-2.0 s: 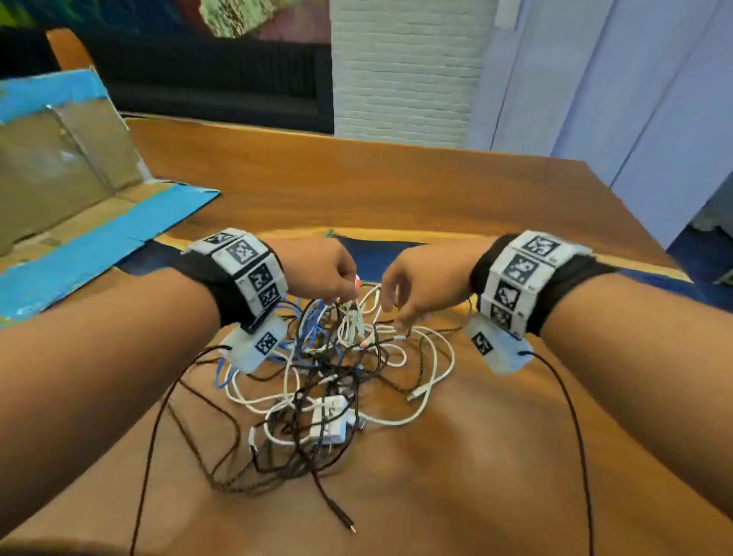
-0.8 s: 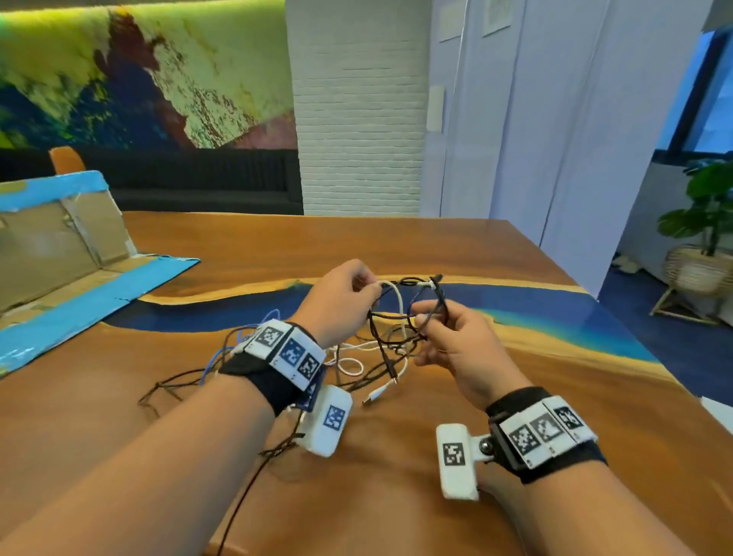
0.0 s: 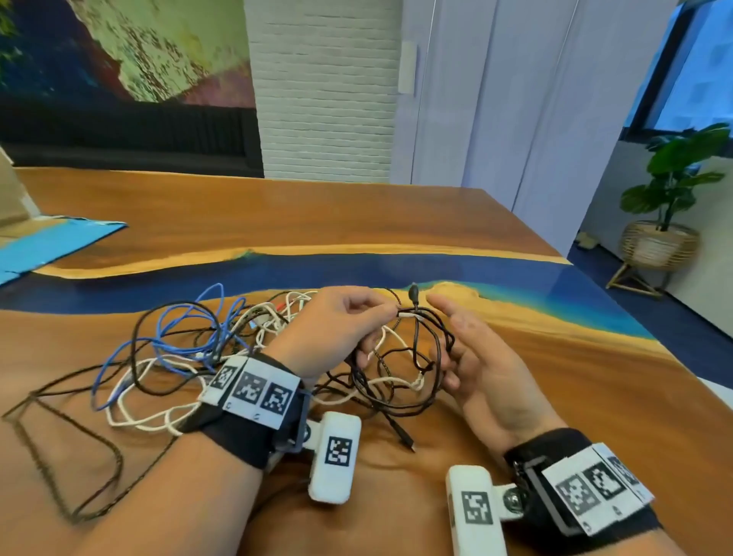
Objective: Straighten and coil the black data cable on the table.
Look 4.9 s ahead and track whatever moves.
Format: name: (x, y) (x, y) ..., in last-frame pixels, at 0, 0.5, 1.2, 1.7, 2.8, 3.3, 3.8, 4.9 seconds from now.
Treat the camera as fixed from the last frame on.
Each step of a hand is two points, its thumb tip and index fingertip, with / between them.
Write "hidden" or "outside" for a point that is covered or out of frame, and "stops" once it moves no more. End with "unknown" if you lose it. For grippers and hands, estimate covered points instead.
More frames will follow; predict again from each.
black data cable: (401, 358) (408, 369) (400, 380) (402, 375) (391, 332) (381, 314) (394, 314) (404, 338)
left hand: (391, 306)/(400, 314) (407, 326)/(398, 277) (410, 329)/(420, 336) (403, 317)/(423, 332) (351, 288)/(362, 276) (331, 283)/(352, 261) (348, 278)/(366, 262) (365, 282)/(372, 268)
right hand: (442, 323)/(423, 298) (437, 343)/(449, 329) (432, 345)/(432, 334) (429, 338)/(409, 323) (476, 319)/(466, 320) (512, 310)/(499, 305) (462, 321)/(461, 300) (455, 321)/(447, 311)

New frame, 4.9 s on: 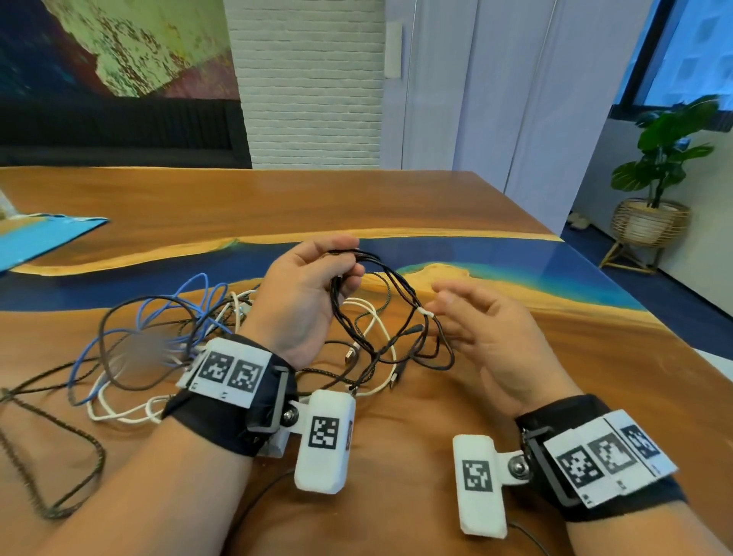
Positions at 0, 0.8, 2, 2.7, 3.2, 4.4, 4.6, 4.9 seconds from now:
black data cable: (389, 315) (404, 333) (436, 300) (451, 299) (462, 300) (413, 358) (406, 339) (368, 282)
left hand: (348, 260)/(354, 245) (367, 274)/(377, 270) (280, 223)/(282, 206) (339, 246)/(340, 235) (389, 325)/(416, 302) (400, 307)/(415, 303) (375, 287)/(392, 279) (309, 246)/(321, 225)
right hand: (442, 296)/(433, 287) (427, 324)/(422, 310) (498, 290)/(485, 275) (507, 284)/(487, 254) (499, 282)/(484, 250) (458, 280)/(422, 265) (494, 269)/(484, 254) (534, 288)/(534, 272)

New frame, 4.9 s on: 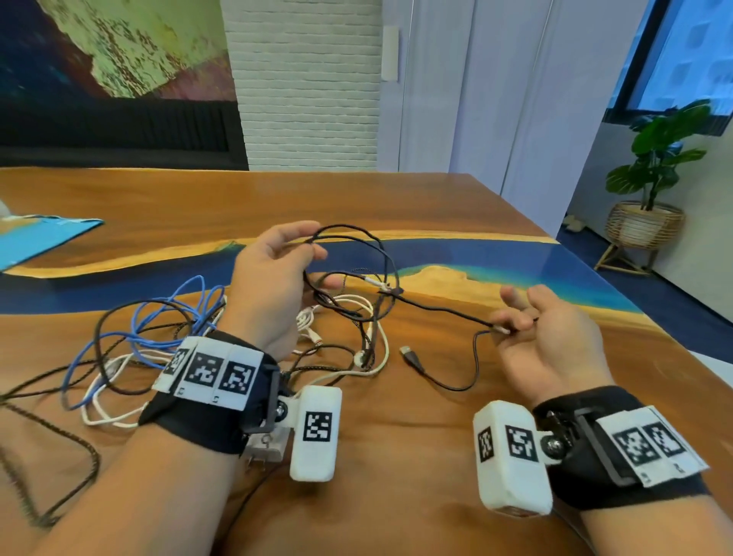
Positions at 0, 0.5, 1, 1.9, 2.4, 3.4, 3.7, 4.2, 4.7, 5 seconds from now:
black data cable: (366, 284) (348, 277) (412, 348) (463, 295) (486, 287) (472, 294) (453, 276) (414, 314) (423, 315) (420, 311)
left hand: (307, 249)/(319, 227) (297, 234)/(313, 207) (374, 307)/(413, 266) (287, 224)/(297, 225) (285, 235)/(296, 220) (376, 302)/(390, 303) (404, 285)/(412, 298) (403, 288)/(412, 305) (392, 274)/(398, 306) (390, 275)/(401, 271)
right hand: (531, 290)/(531, 275) (523, 298)/(512, 282) (431, 298)/(424, 310) (531, 273)/(510, 276) (549, 279)/(532, 270) (539, 261)/(519, 250) (507, 257)/(483, 246) (465, 280)/(434, 263) (485, 278)/(484, 245) (482, 282)/(471, 250)

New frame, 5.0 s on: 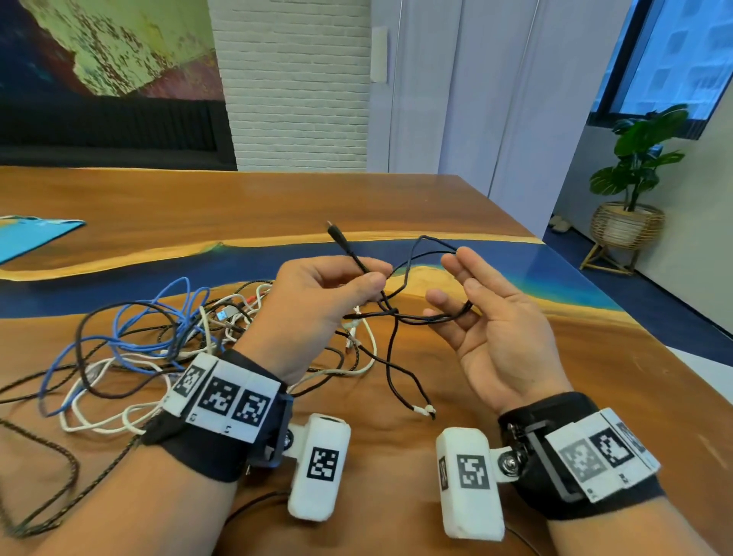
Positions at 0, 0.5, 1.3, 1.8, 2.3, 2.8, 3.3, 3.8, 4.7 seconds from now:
black data cable: (407, 312) (411, 333) (397, 291) (394, 318) (401, 357) (391, 300) (396, 305) (404, 335) (381, 328)
left hand: (376, 276)/(387, 272) (394, 305)/(402, 335) (354, 274)/(367, 275) (388, 304)/(372, 239) (370, 269)/(380, 242) (288, 231)/(307, 251) (281, 221)/(302, 220) (364, 280)/(368, 294) (323, 230)/(300, 270)
right hand: (468, 283)/(456, 251) (456, 285)/(451, 245) (472, 279)/(457, 265) (442, 294)/(417, 279) (408, 335)/(383, 333) (461, 289)/(446, 286) (485, 293)/(470, 285) (455, 278)/(433, 270) (499, 276)/(481, 279)

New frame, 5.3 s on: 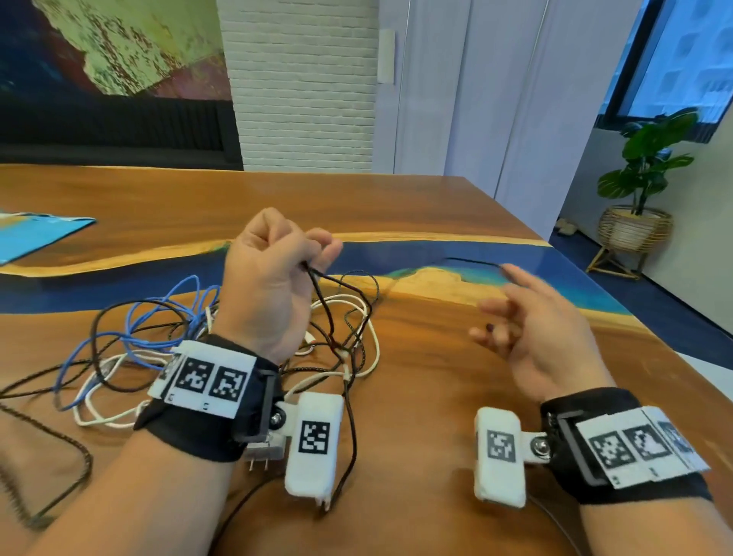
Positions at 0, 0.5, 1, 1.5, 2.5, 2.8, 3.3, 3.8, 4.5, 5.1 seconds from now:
black data cable: (341, 332) (355, 344) (422, 338) (433, 328) (428, 342) (422, 307) (396, 342) (410, 327) (425, 351) (408, 335)
left hand: (320, 246)/(278, 254) (362, 300)/(346, 274) (336, 267)/(320, 294) (324, 202)/(332, 227) (452, 340)/(428, 317) (401, 275)/(412, 281) (313, 208)/(339, 214) (450, 317)/(442, 341) (392, 253)/(373, 233) (338, 206)/(364, 206)
right hand: (508, 287)/(503, 263) (389, 352)/(378, 347) (549, 260)/(549, 241) (475, 322)/(471, 293) (482, 266)/(485, 288) (504, 262)/(508, 285) (546, 271)/(562, 253) (433, 291)/(414, 285) (484, 277)/(456, 287) (432, 316)/(413, 294)

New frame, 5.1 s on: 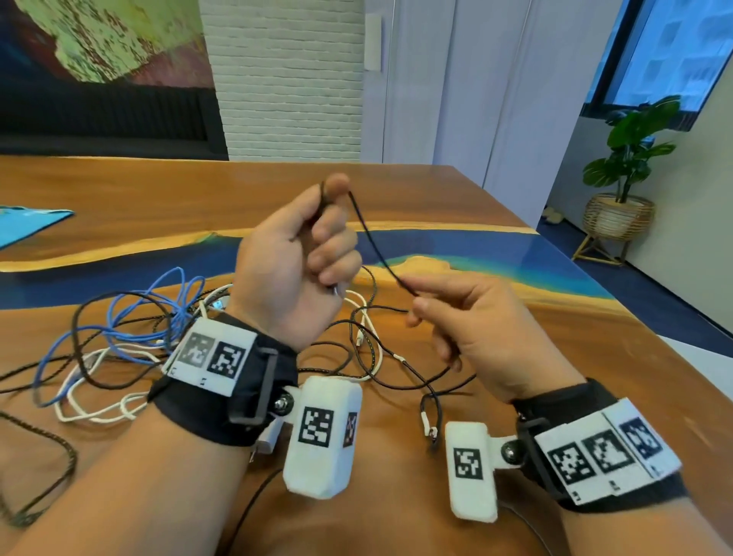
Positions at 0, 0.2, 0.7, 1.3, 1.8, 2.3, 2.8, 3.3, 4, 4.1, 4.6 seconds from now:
black data cable: (395, 321) (365, 317) (416, 339) (415, 337) (354, 295) (409, 294) (340, 252) (374, 293) (362, 268) (359, 273) (357, 285)
left hand: (323, 192)/(348, 191) (332, 204)/(359, 200) (378, 235)/(415, 253) (396, 275)/(416, 312) (345, 228)/(369, 219) (395, 250)/(423, 296) (300, 204)/(336, 193) (378, 265)/(395, 264) (345, 221)/(377, 222) (351, 227)/(372, 229) (357, 250)/(373, 260)
right hand: (420, 303)/(401, 280) (373, 334)/(346, 323) (452, 270)/(427, 267) (468, 253)/(448, 265) (380, 342)/(359, 344) (452, 265)/(440, 278) (424, 284)/(411, 284) (398, 310)/(387, 323) (394, 324)/(372, 302) (380, 343)/(360, 318) (406, 312)/(376, 292)

